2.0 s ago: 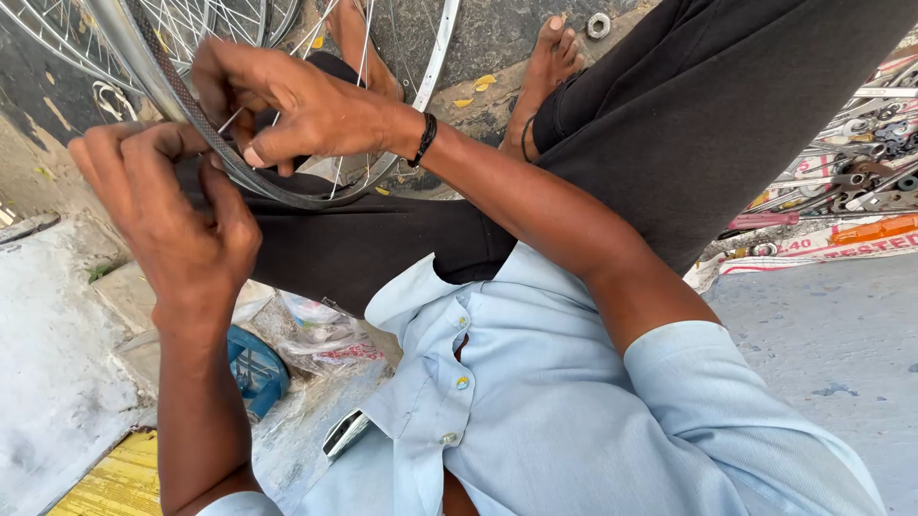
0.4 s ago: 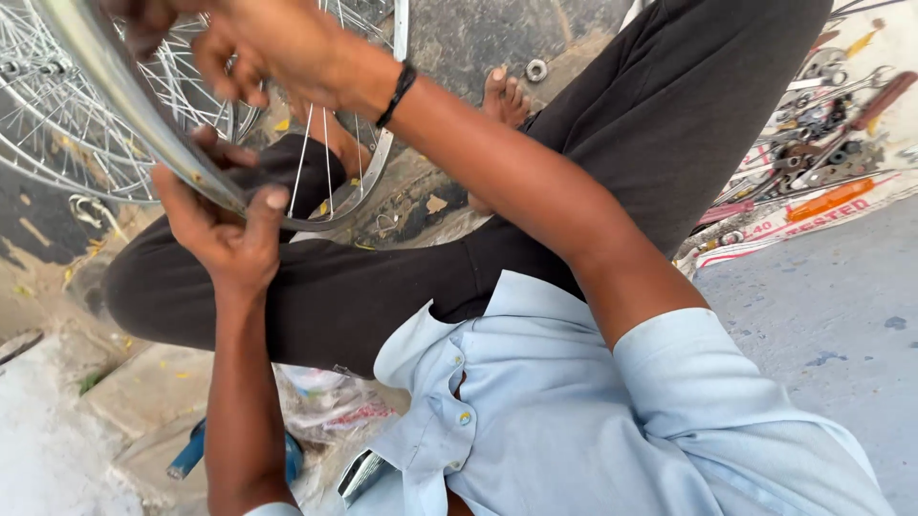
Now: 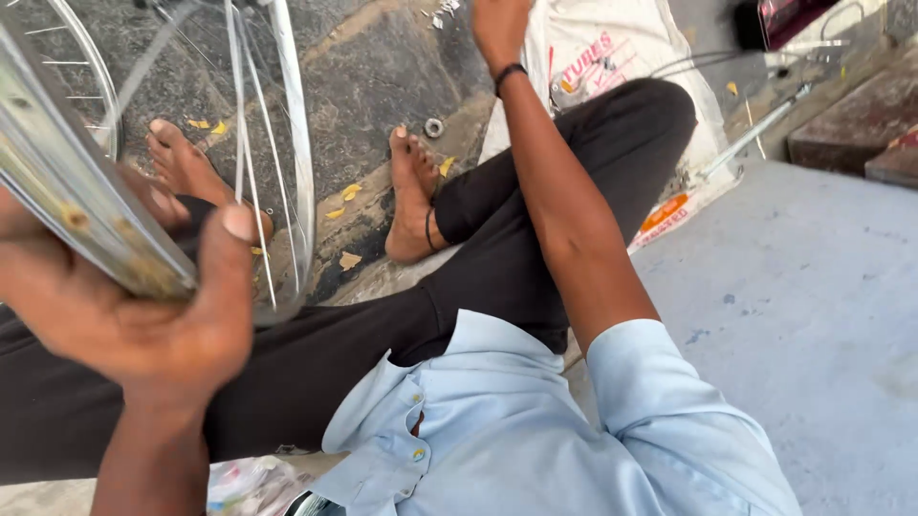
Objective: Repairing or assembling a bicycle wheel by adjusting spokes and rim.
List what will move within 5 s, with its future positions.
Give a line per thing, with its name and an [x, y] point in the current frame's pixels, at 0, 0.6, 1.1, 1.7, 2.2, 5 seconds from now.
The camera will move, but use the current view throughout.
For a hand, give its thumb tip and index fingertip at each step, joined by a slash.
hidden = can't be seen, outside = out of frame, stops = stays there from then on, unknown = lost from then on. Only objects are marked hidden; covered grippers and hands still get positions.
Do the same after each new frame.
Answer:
partly laced silver bicycle wheel: [165, 129] [170, 19] [138, 92] [109, 229] [96, 241] hidden
left hand: [234, 224]/[108, 190] [268, 175]/[174, 145] [274, 200]/[194, 156] [258, 218]/[168, 202] [229, 227]/[164, 195] unknown

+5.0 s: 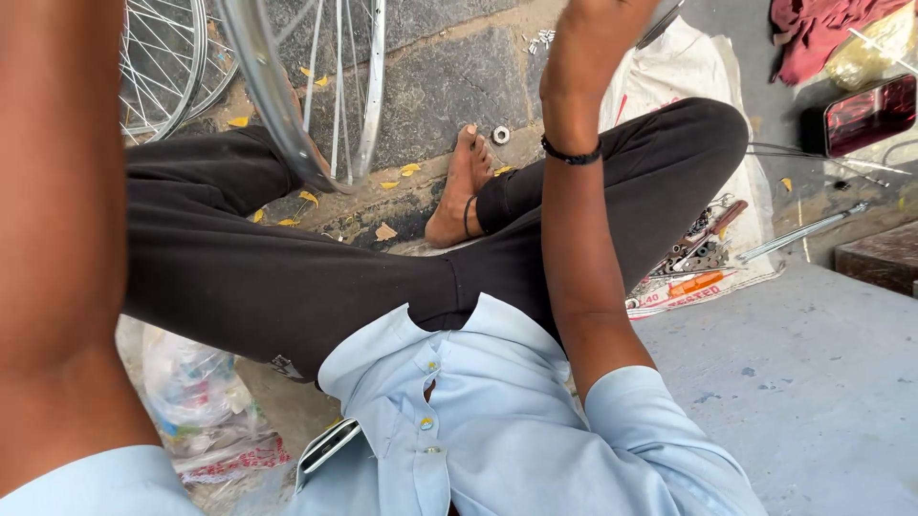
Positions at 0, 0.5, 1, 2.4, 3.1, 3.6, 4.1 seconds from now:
partly laced silver bicycle wheel: hidden hidden [286, 106] [364, 106] [345, 112] [348, 111] [351, 8]
right hand: outside [437, 16]/[448, 8] [410, 28]/[412, 16] [407, 59]/[411, 31] outside/[412, 25] [392, 39]/[408, 55] [564, 43]/[571, 41]

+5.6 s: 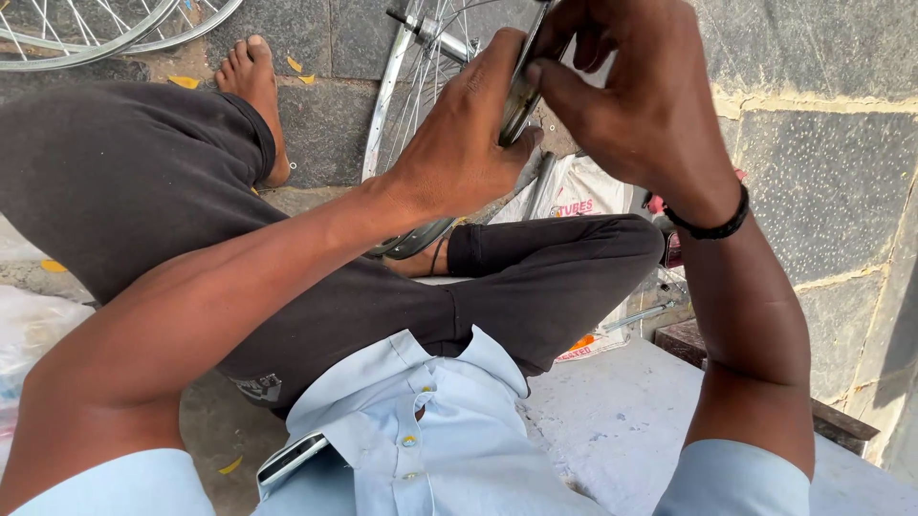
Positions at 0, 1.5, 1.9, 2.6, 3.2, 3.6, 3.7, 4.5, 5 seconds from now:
partly laced silver bicycle wheel: [452, 86] [494, 108] [467, 106] [441, 86] [483, 89] [509, 72] [513, 66] [517, 106] [468, 119]
small metal spoke nipple: hidden hidden hidden hidden hidden hidden hidden [567, 112] [538, 121]
left hand: [540, 135]/[530, 55] [509, 34]/[497, 11] [498, 41]/[490, 18] [379, 12]/[411, 14] [473, 127]/[471, 60] [521, 130]/[504, 77] [527, 135]/[505, 77] [572, 176]/[559, 107] [559, 170]/[541, 113]
right hand: [545, 68]/[549, 21] [484, 71]/[458, 50] [473, 70]/[446, 89] [486, 85]/[439, 105] [477, 56]/[457, 76] [510, 150]/[513, 142] [502, 148]/[505, 140] [584, 115]/[593, 112] [552, 120]/[549, 119]

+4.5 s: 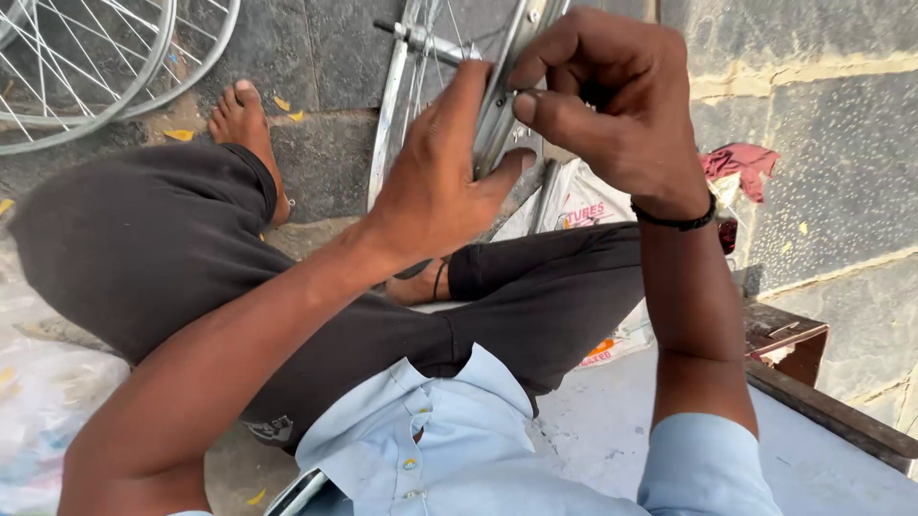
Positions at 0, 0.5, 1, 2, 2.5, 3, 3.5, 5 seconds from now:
partly laced silver bicycle wheel: [459, 93] [414, 112] [410, 107] [392, 104] [330, 111] [373, 117] [400, 127] [375, 104]
small metal spoke nipple: [509, 95] [483, 107] [485, 101] hidden hidden hidden hidden hidden
left hand: [530, 164]/[504, 90] [519, 158]/[488, 98] [515, 150]/[490, 88] [461, 115]/[458, 113] [208, 78]/[216, 67] [265, 60]/[286, 36] [340, 70]/[332, 29] [312, 126]/[298, 142]
right hand: [529, 95]/[538, 92] [498, 104]/[494, 104] [499, 95]/[493, 94] [453, 68]/[482, 44] unknown

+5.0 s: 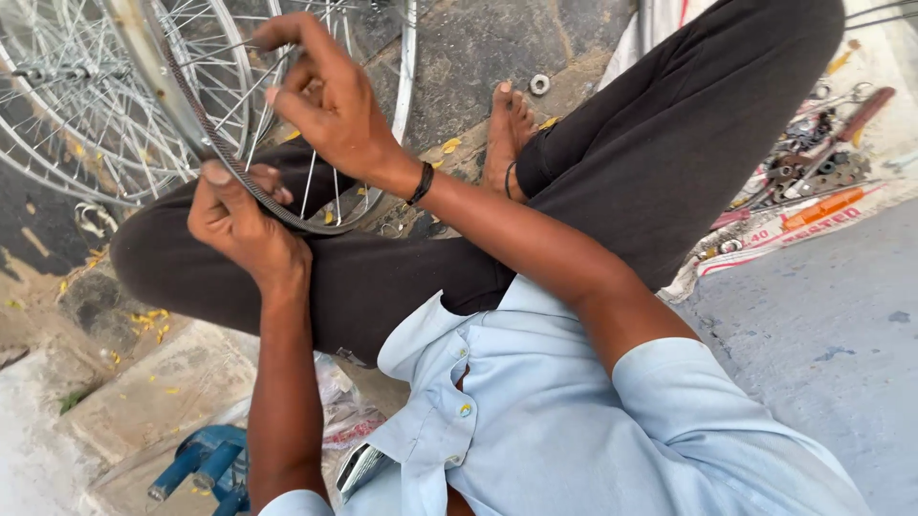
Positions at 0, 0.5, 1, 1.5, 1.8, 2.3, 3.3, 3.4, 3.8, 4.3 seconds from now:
partly laced silver bicycle wheel: [273, 93] [270, 87] [260, 81] [246, 92] [282, 72] [213, 18] [207, 79] [209, 89] [232, 109] [247, 98]
left hand: [206, 159]/[233, 168] [294, 117]/[213, 30] [305, 91]/[220, 38] [270, 75]/[204, 16] [264, 65]/outside [288, 93]/[204, 43] [300, 103]/[206, 53] [300, 104]/[204, 57] [315, 100]/[213, 55] [196, 60]/[200, 23]
right hand: [282, 92]/[270, 45] [316, 44]/[303, 1] outside [367, 11]/outside outside unknown

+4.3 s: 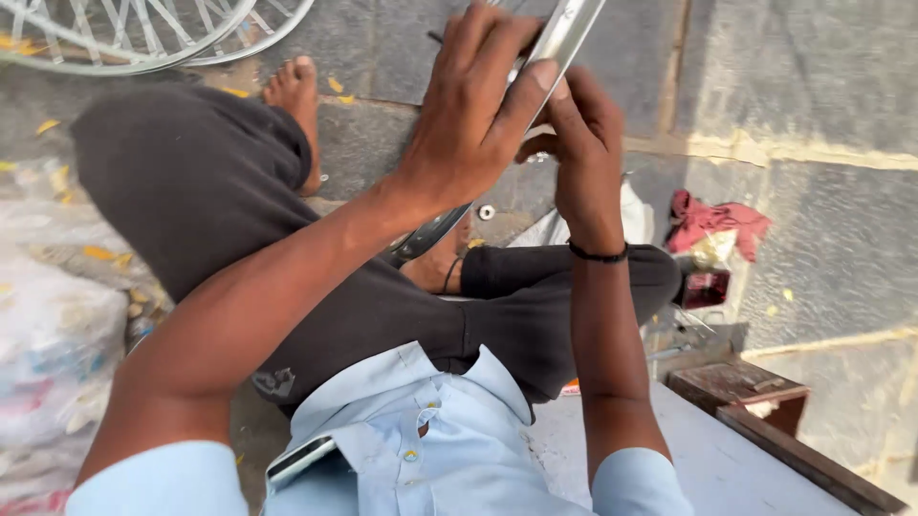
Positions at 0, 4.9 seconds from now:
partly laced silver bicycle wheel: [502, 100] [470, 125]
left hand: [549, 71]/[536, 43] [453, 100]/[434, 73]

